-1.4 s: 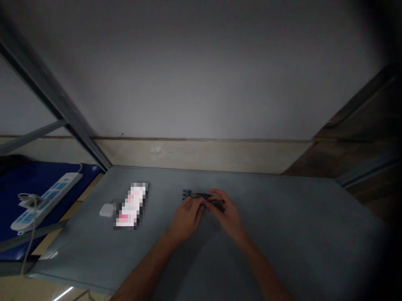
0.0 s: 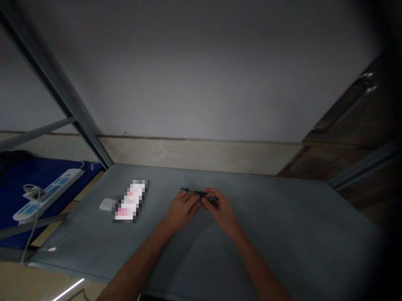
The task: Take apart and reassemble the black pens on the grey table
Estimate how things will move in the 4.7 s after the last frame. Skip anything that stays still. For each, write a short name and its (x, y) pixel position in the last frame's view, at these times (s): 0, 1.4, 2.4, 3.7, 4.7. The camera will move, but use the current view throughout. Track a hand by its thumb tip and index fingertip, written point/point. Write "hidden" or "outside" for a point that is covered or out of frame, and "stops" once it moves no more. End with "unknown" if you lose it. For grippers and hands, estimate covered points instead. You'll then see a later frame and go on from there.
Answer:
black retractable pen: (208, 198) (227, 190) (214, 200) (218, 198) (219, 199)
left hand: (199, 203)/(201, 199) (194, 197)/(193, 199) (199, 202)/(195, 204) (190, 191)/(187, 203) (188, 190)/(187, 203)
right hand: (203, 197)/(203, 191) (228, 187)/(225, 182) (205, 194)/(208, 208) (208, 195)/(208, 199) (210, 191)/(213, 208)

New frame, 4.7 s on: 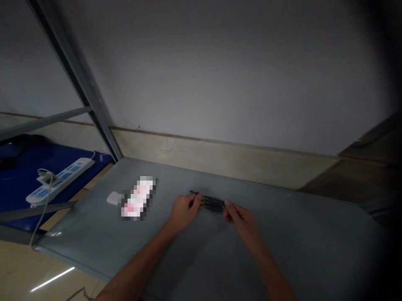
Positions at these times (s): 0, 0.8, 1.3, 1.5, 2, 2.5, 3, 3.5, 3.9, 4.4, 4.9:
black retractable pen: (235, 210) (235, 209) (232, 210) (231, 209) (225, 212) (235, 211) (241, 202) (242, 205) (240, 205) (225, 210) (224, 213)
black pen grip tip section: (192, 201) (192, 202) (193, 203) (194, 205) (198, 210) (194, 203) (194, 202) (194, 204) (195, 204) (202, 211) hidden
left hand: (200, 194)/(197, 208) (198, 196)/(198, 207) (198, 197)/(196, 206) (198, 199)/(196, 205) (206, 204)/(202, 212) (202, 196)/(197, 210) (202, 197)/(196, 209) (203, 199)/(196, 210) (203, 198)/(197, 208) (212, 213)/(207, 207) unknown
right hand: (225, 200)/(226, 218) (225, 200)/(224, 215) (221, 204)/(221, 210) (221, 204)/(219, 210) (216, 208)/(217, 217) (229, 208)/(232, 206) (238, 202)/(238, 202) (235, 201)/(232, 199) (233, 202)/(231, 200) (218, 206)/(217, 211) (217, 207)/(219, 220)

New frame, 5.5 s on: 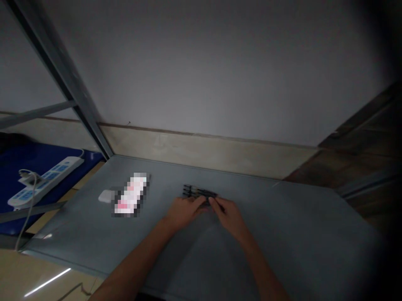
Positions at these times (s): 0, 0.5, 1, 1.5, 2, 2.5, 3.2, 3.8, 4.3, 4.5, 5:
black retractable pen: (215, 202) (212, 201) (199, 192) (227, 200) (233, 200) (234, 200) (234, 200) (239, 201) (234, 206) stops
left hand: (206, 207)/(202, 202) (206, 208)/(204, 204) (195, 187)/(196, 184) (191, 189)/(188, 186) (167, 183)/(157, 175) (171, 184)/(163, 175) (171, 184)/(164, 174) (177, 181)/(176, 175) (198, 190)/(215, 213) stops
right hand: (209, 199)/(211, 210) (208, 199)/(212, 212) (206, 201)/(203, 190) (236, 188)/(230, 192) (242, 185)/(235, 190) (243, 184)/(235, 189) (243, 184)/(235, 189) (262, 187)/(250, 206) (252, 190)/(247, 207) stops

